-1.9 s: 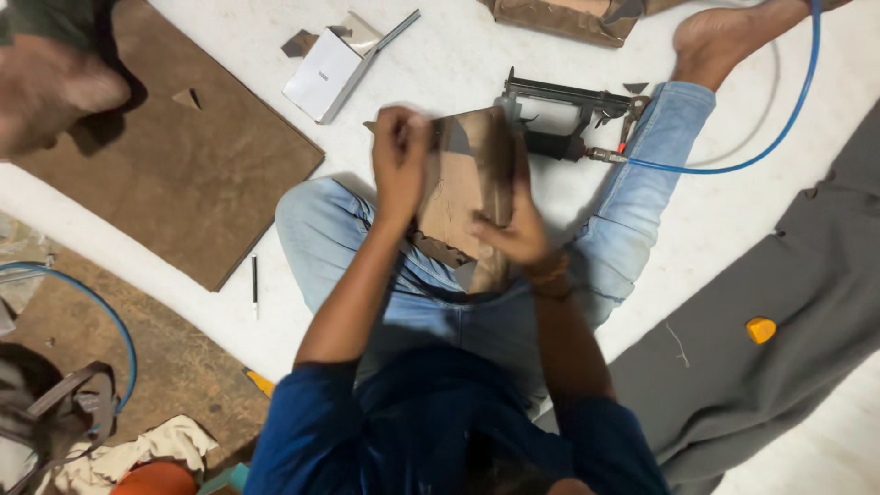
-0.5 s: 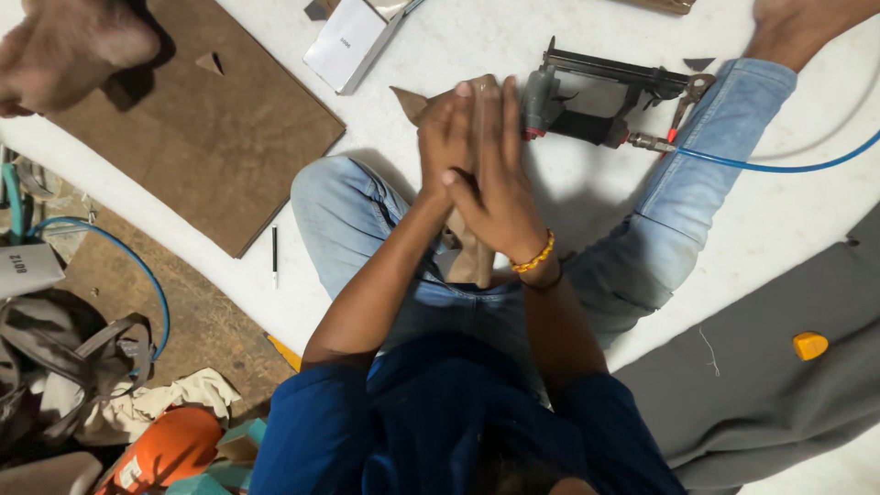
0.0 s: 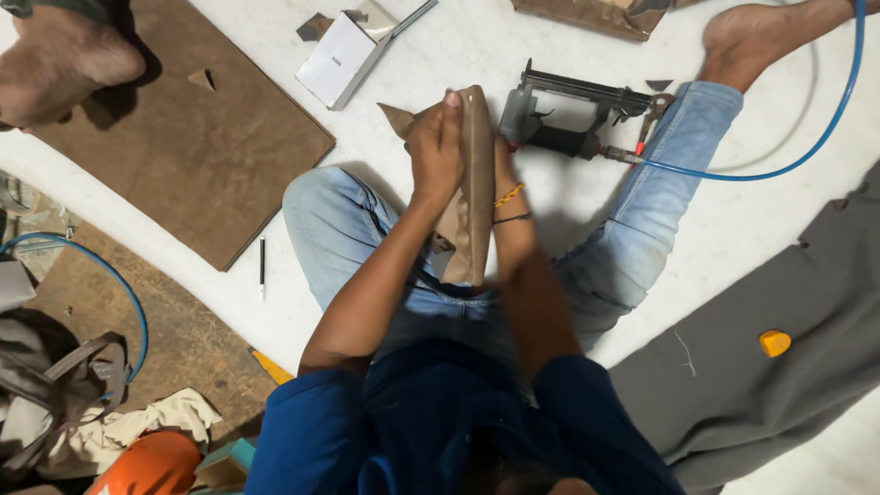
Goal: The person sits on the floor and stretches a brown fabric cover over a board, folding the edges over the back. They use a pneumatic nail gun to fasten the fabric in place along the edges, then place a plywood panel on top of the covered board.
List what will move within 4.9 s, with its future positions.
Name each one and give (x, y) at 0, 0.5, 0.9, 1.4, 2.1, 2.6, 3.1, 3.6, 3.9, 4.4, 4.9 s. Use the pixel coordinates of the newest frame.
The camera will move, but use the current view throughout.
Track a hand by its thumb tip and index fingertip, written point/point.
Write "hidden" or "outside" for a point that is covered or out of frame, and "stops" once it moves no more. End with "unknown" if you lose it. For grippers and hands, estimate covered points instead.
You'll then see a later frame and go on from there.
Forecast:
brown fabric-covered board: (463, 186) (470, 190) (461, 186) (453, 185) (476, 184) (478, 195) (478, 189) (454, 152) (444, 145) stops
gray and red pneumatic nail gun: (568, 115) (568, 115) (568, 115) (568, 115) (568, 115) (568, 115) (568, 115) (576, 116) (597, 102) (586, 70) (564, 65)
left hand: (451, 101)/(466, 121) (472, 101)/(486, 119) (443, 102)/(460, 116) (431, 94)/(455, 113) (541, 117)/(528, 137) (562, 149)/(546, 161) (544, 146)/(531, 150) (501, 88)/(490, 100) (488, 80)/(479, 93) (490, 73)/(480, 75) (491, 67)/(487, 78)
right hand: (453, 118)/(452, 93) (488, 97)/(485, 80) (483, 83)/(444, 66) (477, 65)/(428, 66) (577, 99)/(525, 92) (570, 152)/(562, 139) (575, 146)/(548, 139) (532, 141)/(546, 133) (583, 111)/(587, 108) (599, 93)/(593, 68) (580, 79)/(572, 55)

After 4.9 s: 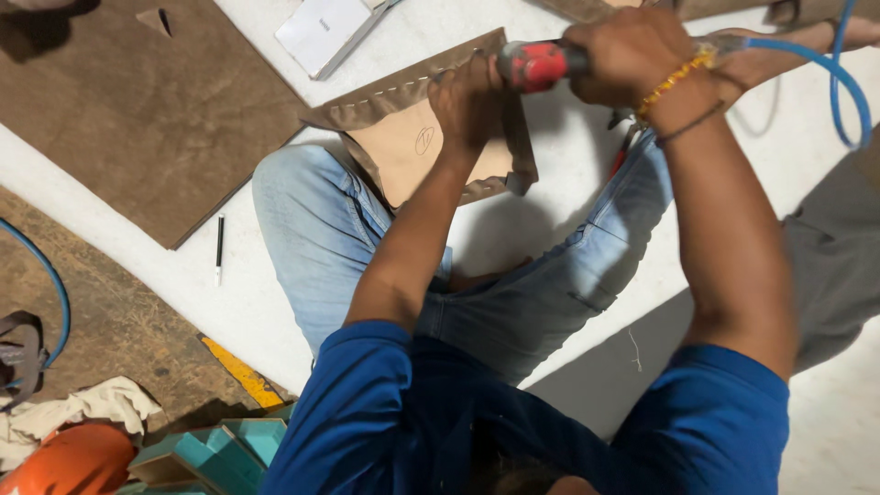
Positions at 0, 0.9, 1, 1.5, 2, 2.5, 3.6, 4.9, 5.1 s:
brown fabric-covered board: (430, 127) (419, 150) (419, 153) (421, 159) (411, 146) (406, 147) (410, 150) (412, 147) (417, 150)
gray and red pneumatic nail gun: (571, 65) (597, 143) (595, 142) (588, 149) (561, 157) (551, 156) (566, 165) (603, 137) (603, 137)
left hand: (493, 54)/(486, 66) (499, 106)/(484, 104) (498, 119)/(483, 119) (498, 140)/(479, 148) (483, 117)/(471, 134) (482, 118)/(468, 130) (483, 150)/(473, 144) (398, 85)/(378, 80) (410, 99)/(387, 83)
right hand: (584, 82)/(579, 56) (600, 150)/(609, 133) (598, 151)/(608, 135) (586, 162)/(593, 144) (562, 168)/(562, 144) (553, 165)/(551, 146) (565, 177)/(565, 154) (483, 171)/(501, 146) (460, 179)/(494, 142)

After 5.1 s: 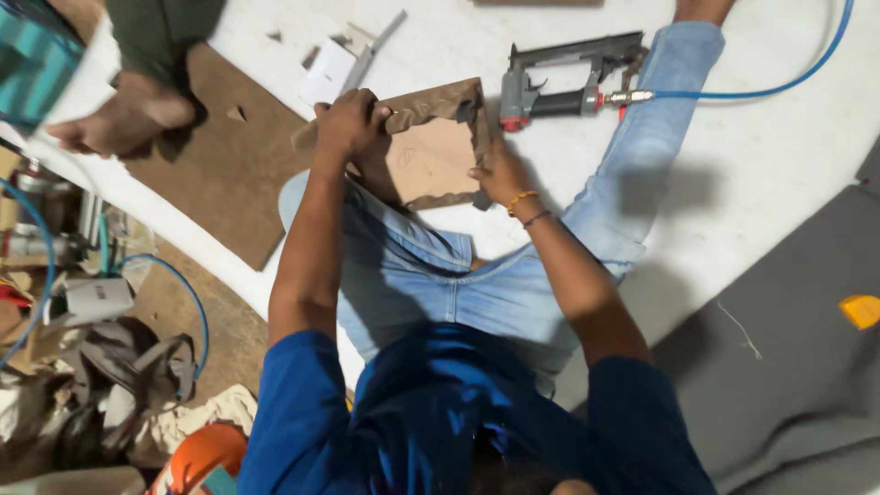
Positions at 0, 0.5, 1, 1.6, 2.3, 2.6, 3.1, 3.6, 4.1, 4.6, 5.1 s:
brown fabric-covered board: (417, 148) (470, 142) (466, 169) (444, 174) (389, 117) (392, 124) (445, 155) (451, 142) (492, 171) (453, 209) (450, 223)
left hand: (392, 104)/(376, 99) (421, 187)/(419, 124) (441, 241)/(462, 171) (408, 242)/(411, 181) (308, 169)/(300, 147) (319, 179)/(333, 154) (335, 175)/(335, 155) (459, 207)/(416, 144) (480, 141)/(471, 107) (465, 192)/(483, 183) (457, 234)/(480, 223)
right hand: (465, 167)/(490, 127) (542, 135)/(568, 118) (531, 162)/(519, 149) (464, 184)/(449, 178) (506, 159)/(528, 129) (463, 157)/(480, 102) (429, 166)/(392, 153) (516, 112)/(520, 99) (530, 118)/(553, 108) (521, 205)/(529, 198) (512, 240)/(524, 245)

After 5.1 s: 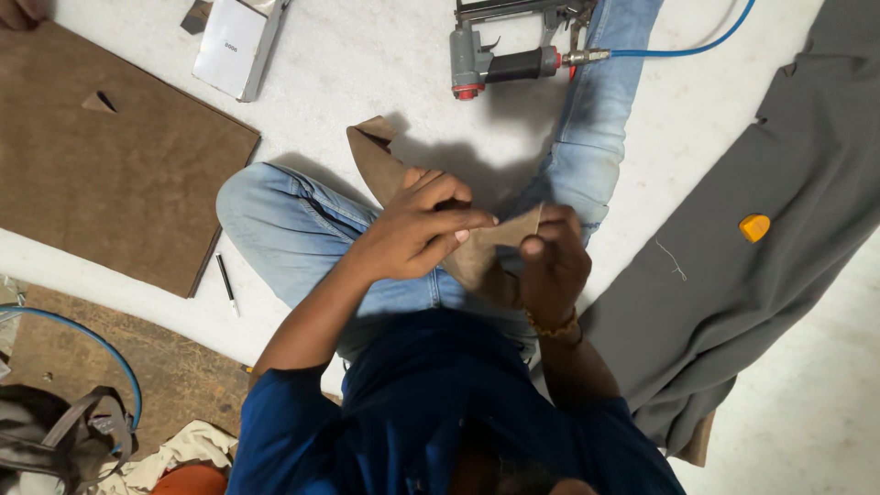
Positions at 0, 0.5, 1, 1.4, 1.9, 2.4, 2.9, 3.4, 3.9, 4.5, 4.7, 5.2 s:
brown fabric-covered board: (451, 227) (439, 229) (433, 218) (424, 212) (387, 191) (352, 155) (366, 130) (356, 130) (358, 136) (361, 118) (357, 120) (361, 107)
left hand: (464, 240)/(487, 225) (472, 245)/(482, 229) (464, 232)/(468, 230) (393, 111)/(402, 88) (390, 159)/(344, 71) (382, 133)/(424, 38) (387, 129)/(418, 46) (391, 71)/(410, 62) (434, 88)/(431, 64) (426, 86)/(403, 52) (421, 87)/(398, 53) (410, 64)/(388, 43)
right hand: (524, 240)/(528, 238) (489, 233)/(507, 232) (509, 207)/(515, 203) (443, 96)/(440, 138) (371, 50)/(385, 100) (439, 66)/(422, 90) (398, 93)/(387, 104) (400, 112)/(388, 124) (405, 124)/(398, 127) (384, 111)/(371, 108) (375, 113)/(365, 114) (473, 101)/(489, 64)

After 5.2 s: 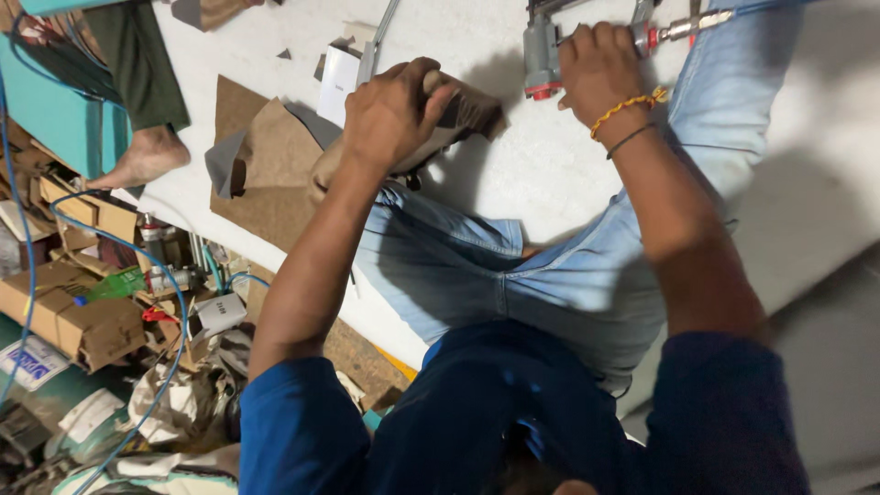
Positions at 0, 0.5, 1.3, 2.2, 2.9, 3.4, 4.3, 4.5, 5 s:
brown fabric-covered board: (410, 133) (383, 113) (379, 121) (395, 124) (439, 171) (453, 158) (441, 158) (433, 163) (424, 156)
gray and red pneumatic nail gun: (577, 44) outside (445, 86) (527, 87) (524, 116) stops
left hand: (450, 85)/(433, 68) (401, 27)/(379, 27) (402, 49)/(382, 33) (410, 26)/(380, 30) (439, 51)/(473, 73) (451, 95)/(452, 64) (432, 69)/(461, 50) (421, 80)/(442, 35) (419, 70)/(448, 38)
right hand: (560, 98)/(574, 54) (527, 3)/outside (455, 122)/(463, 108) (509, 109)/(505, 96) (472, 78)/(457, 73) (498, 57)/(486, 49) (476, 82)/(460, 68) (471, 82)/(458, 74) (462, 78)/(449, 65)

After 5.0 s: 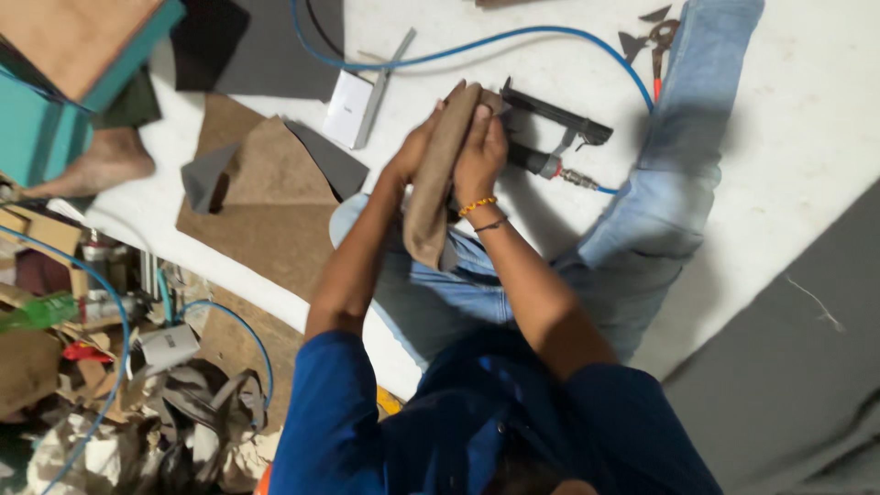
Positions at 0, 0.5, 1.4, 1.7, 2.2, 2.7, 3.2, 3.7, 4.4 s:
brown fabric-covered board: (440, 172) (441, 169) (433, 157) (420, 155) (415, 156) (420, 157) (417, 158) (435, 168) (455, 174)
gray and red pneumatic nail gun: (550, 135) (550, 135) (549, 132) (520, 124) (489, 127) (517, 117) (490, 129) (547, 147) (547, 147)
left hand: (447, 94)/(467, 73) (450, 155)/(454, 103) (407, 146)/(432, 96) (401, 149)/(424, 98) (403, 154)/(415, 117) (403, 142)/(385, 88) (400, 148)/(382, 93) (439, 217)/(403, 142) (428, 137)/(439, 104)
right hand: (487, 103)/(470, 93) (472, 107)/(455, 109) (505, 159)/(511, 128) (513, 153)/(525, 129) (489, 159)/(498, 146) (510, 147)/(514, 131) (492, 152)/(501, 130) (478, 159)/(481, 156) (480, 126)/(462, 133)

